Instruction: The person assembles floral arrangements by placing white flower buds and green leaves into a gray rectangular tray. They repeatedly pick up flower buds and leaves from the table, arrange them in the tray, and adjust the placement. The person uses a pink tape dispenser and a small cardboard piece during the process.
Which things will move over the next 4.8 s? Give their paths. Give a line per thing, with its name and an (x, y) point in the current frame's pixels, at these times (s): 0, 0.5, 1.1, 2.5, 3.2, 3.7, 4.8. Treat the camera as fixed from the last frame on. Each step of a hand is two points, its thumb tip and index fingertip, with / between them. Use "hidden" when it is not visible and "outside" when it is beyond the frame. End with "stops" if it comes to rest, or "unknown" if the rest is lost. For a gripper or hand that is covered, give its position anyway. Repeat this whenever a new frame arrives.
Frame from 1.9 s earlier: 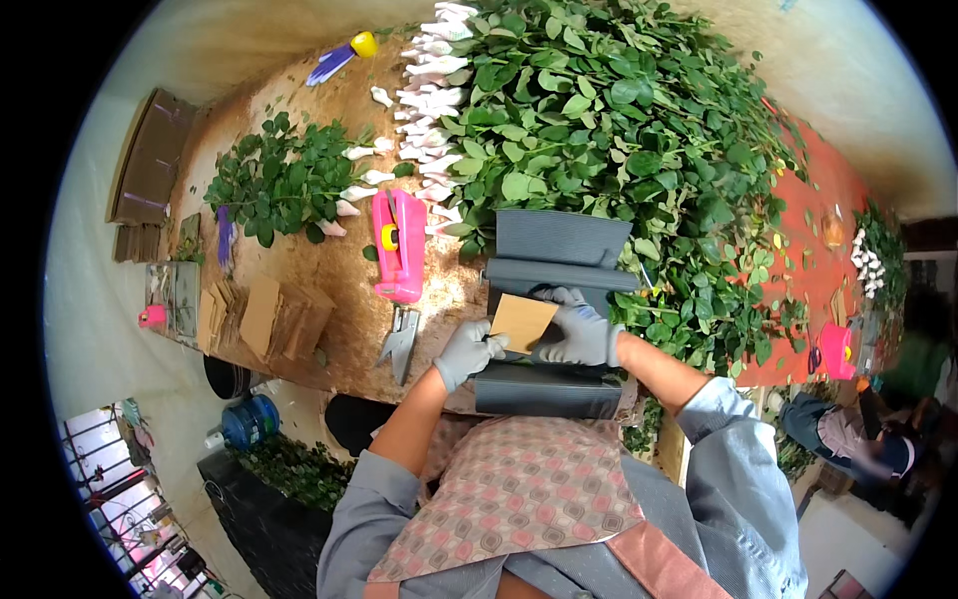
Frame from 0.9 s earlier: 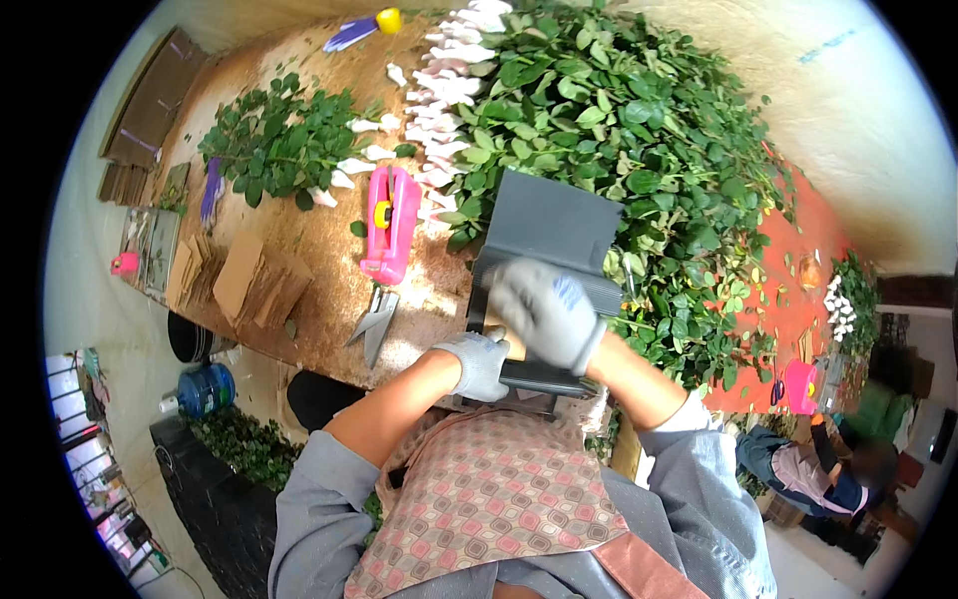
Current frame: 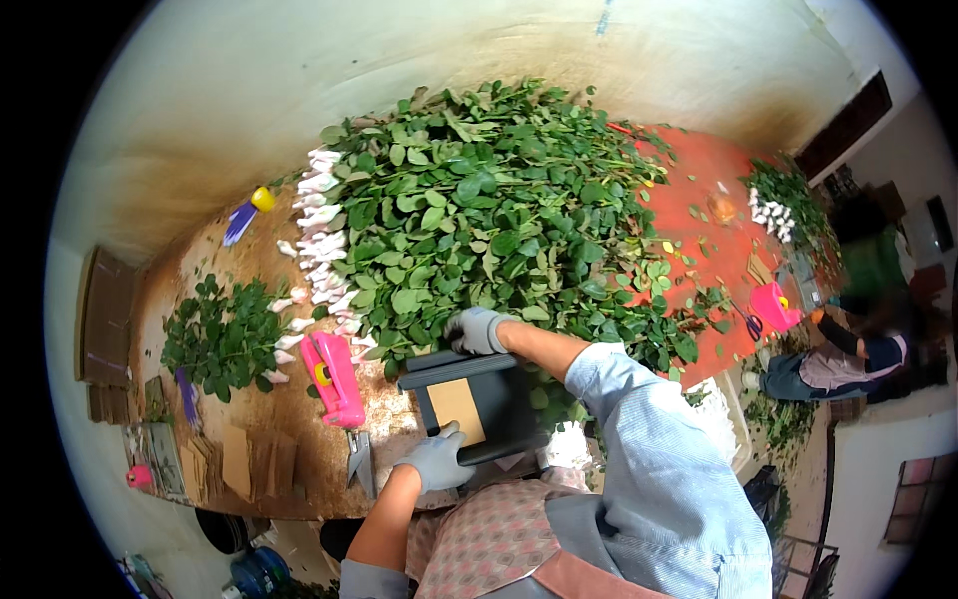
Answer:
gray corrugated wrapping sheet: (479, 404) (473, 391) (471, 386) (482, 382) (482, 395) stops
leafy rose stem: hidden hidden (587, 172) (510, 393) (510, 426) stops
left hand: (471, 470)/(462, 443) (469, 469)/(457, 439) (467, 466)/(455, 432) (474, 469)/(462, 446) (443, 454)/(439, 442) (385, 455)/(378, 434) (465, 465)/(466, 448)
right hand: (453, 340)/(449, 334) (545, 299)/(543, 286) (634, 177)/(611, 148) (531, 396)/(528, 388) (481, 437)/(467, 435) (477, 436)/(468, 433) (566, 332)/(550, 316)

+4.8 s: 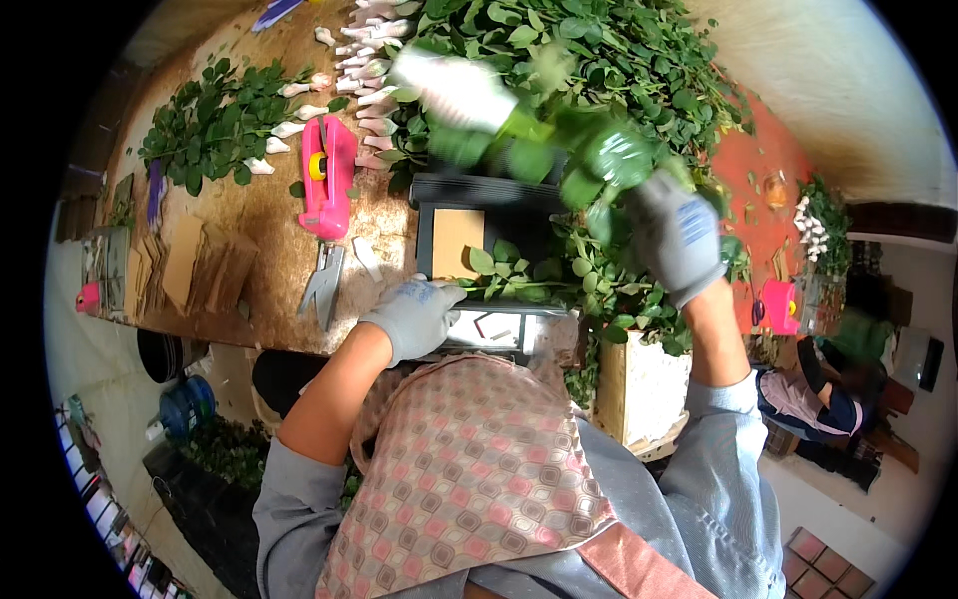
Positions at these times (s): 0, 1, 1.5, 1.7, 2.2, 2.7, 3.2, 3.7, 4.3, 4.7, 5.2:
gray corrugated wrapping sheet: (494, 240) (492, 240) (492, 240) (493, 241) (490, 230) (497, 227) (493, 225) (496, 220) (493, 227) (493, 236) (493, 236)
leafy rose stem: (531, 285) (487, 288) stops
leafy rose stem: (576, 150) (537, 257) (541, 256) (541, 258) (549, 262) stops
leafy rose stem: hidden hidden hidden hidden hidden (549, 132) (597, 87) (563, 262) (565, 245) (554, 256) (552, 258)
left hand: (450, 316)/(456, 296) (430, 277)/(433, 256) (380, 279)/(375, 258) (454, 348)/(455, 296) (456, 324)/(464, 282) (458, 318)/(465, 277) (455, 318)/(462, 278) (463, 320)/(467, 281) (464, 324)/(467, 279) (442, 259)/(438, 236) (436, 312)/(437, 258)
right hand: (635, 207)/(626, 182) (474, 280)/(462, 263) (475, 277)/(463, 265) (467, 274)/(455, 264) (478, 246)/(470, 236) (577, 159)/(580, 152) (706, 82)/(692, 56) (678, 271)/(674, 258) (486, 242)/(478, 224) (480, 254)/(464, 240) (473, 258)/(466, 248)

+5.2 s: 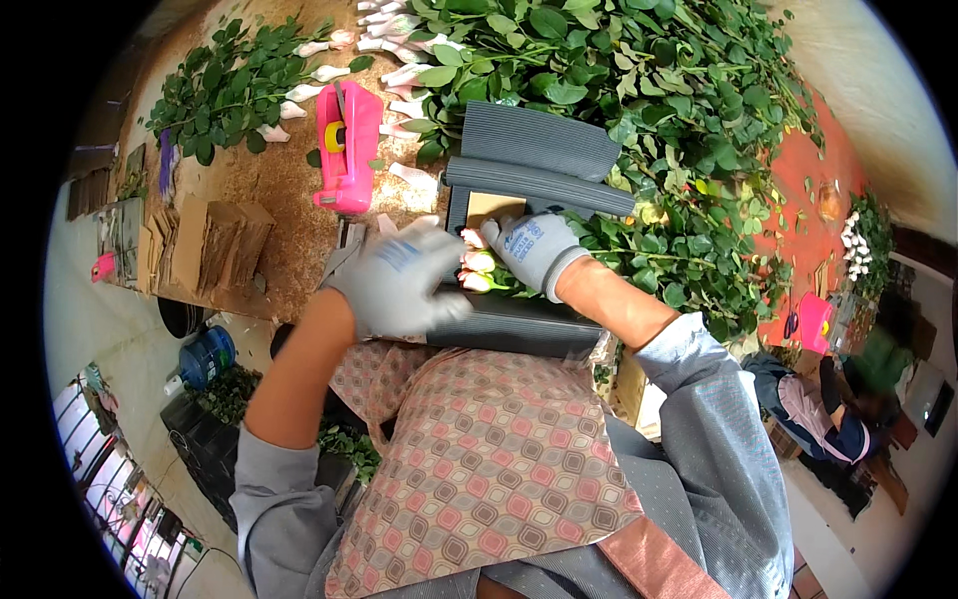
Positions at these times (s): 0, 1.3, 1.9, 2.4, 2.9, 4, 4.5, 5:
gray corrugated wrapping sheet: (528, 222) (530, 206) (529, 203) (535, 195) (535, 199) (535, 210) (518, 211) (526, 208)
leafy rose stem: hidden (610, 109) (571, 67) (613, 222) (601, 224) (595, 238) stops
left hand: (460, 311)/(464, 248) (489, 323)/(487, 253) (490, 320)/(490, 252) (490, 321)/(489, 256) (495, 323)/(492, 259) (432, 252)/(436, 228) (460, 276)/(480, 249) (459, 270)/(480, 244)
right hand: (504, 244)/(497, 231) (658, 149)/(661, 132) (796, 175)/(797, 147) (722, 271)/(725, 261) (505, 216)/(496, 187) (503, 220)/(495, 199) (598, 129)/(600, 104) (661, 160)/(659, 146)

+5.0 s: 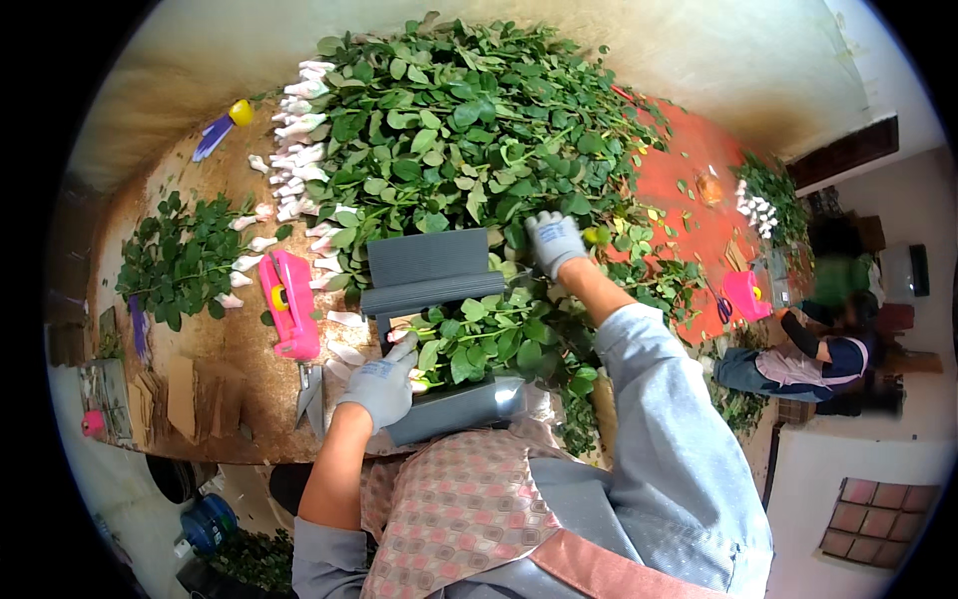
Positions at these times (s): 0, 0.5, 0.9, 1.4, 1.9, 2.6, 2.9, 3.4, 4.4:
leafy rose stem: (501, 217) (513, 138) (505, 293) (479, 312) (490, 309) (499, 316) (501, 316) (499, 314) (468, 311)
left hand: (402, 380)/(414, 356) (409, 372)/(415, 350) (407, 375)/(415, 352) (408, 377)/(411, 364) (412, 381)/(416, 361) (385, 343)/(385, 320) (381, 341)/(380, 333) (403, 371)/(403, 353) (353, 357)/(359, 341)
right hand: (538, 237)/(533, 227) (675, 139)/(680, 118) (655, 278)/(653, 254) (467, 325)/(455, 314) (441, 326)/(436, 312) (426, 327)/(419, 312) (427, 327)/(415, 307) (431, 326)/(409, 306) (475, 242)/(473, 228)

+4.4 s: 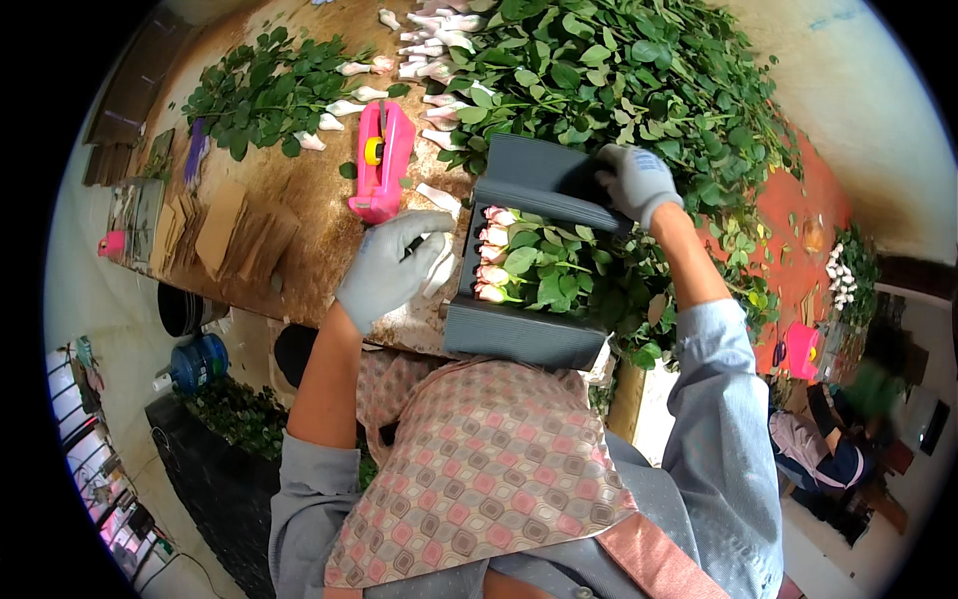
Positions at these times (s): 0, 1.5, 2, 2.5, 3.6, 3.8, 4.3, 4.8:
gray corrugated wrapping sheet: (542, 232) (534, 296) (532, 297) (533, 294) (509, 286) (504, 283) (526, 251) (525, 236)
white mesh bud sleeves: (439, 267) (432, 256) (440, 228) (432, 245) hidden hidden hidden hidden
left hand: (438, 240)/(449, 226) (413, 272)/(417, 267) (420, 220)/(428, 204) (419, 247)/(427, 231) (303, 327)/(297, 310) (464, 316)/(460, 292) (483, 313)/(481, 309) (486, 296)/(486, 285)
right hand: (603, 175)/(605, 161) (499, 296)/(514, 265) (498, 299)/(508, 268) (496, 295)/(508, 263) (484, 291)/(493, 254) (479, 284)/(486, 253) (488, 271)/(486, 253) (488, 255)/(488, 240)

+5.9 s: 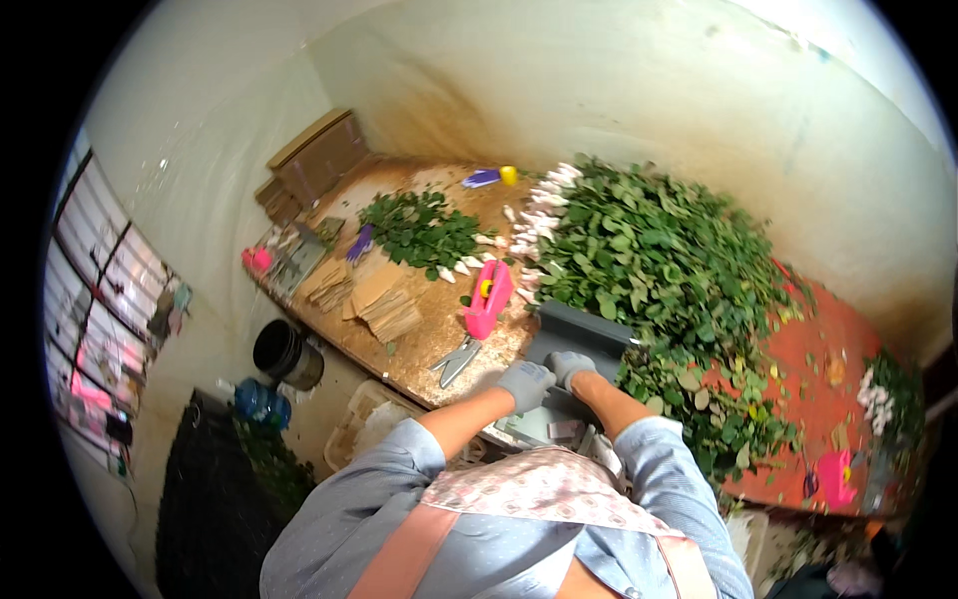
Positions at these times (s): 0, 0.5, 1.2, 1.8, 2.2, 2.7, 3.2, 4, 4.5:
small brown cardboard piece: (377, 286) (377, 286) (381, 283) (487, 314) (552, 370) (551, 363) (548, 371) (556, 367) (560, 359)
leafy rose stem: hidden hidden hidden hidden hidden hidden hidden (635, 259) (536, 155)
left hand: (541, 395)/(540, 389) (530, 383)/(537, 358) (380, 313)/(365, 273) (479, 324)/(479, 314) (539, 377)/(527, 379) (536, 407)/(541, 396) (536, 414)/(537, 409) (537, 410)/(539, 407) (552, 410)/(555, 407)
right hand: (541, 377)/(546, 368) (558, 391)/(566, 377) (559, 397)/(573, 383) (540, 396)/(555, 377) (551, 388)/(552, 393) (556, 374)/(566, 387) (563, 350)/(562, 337) (673, 269)/(663, 250) (544, 142)/(526, 134)

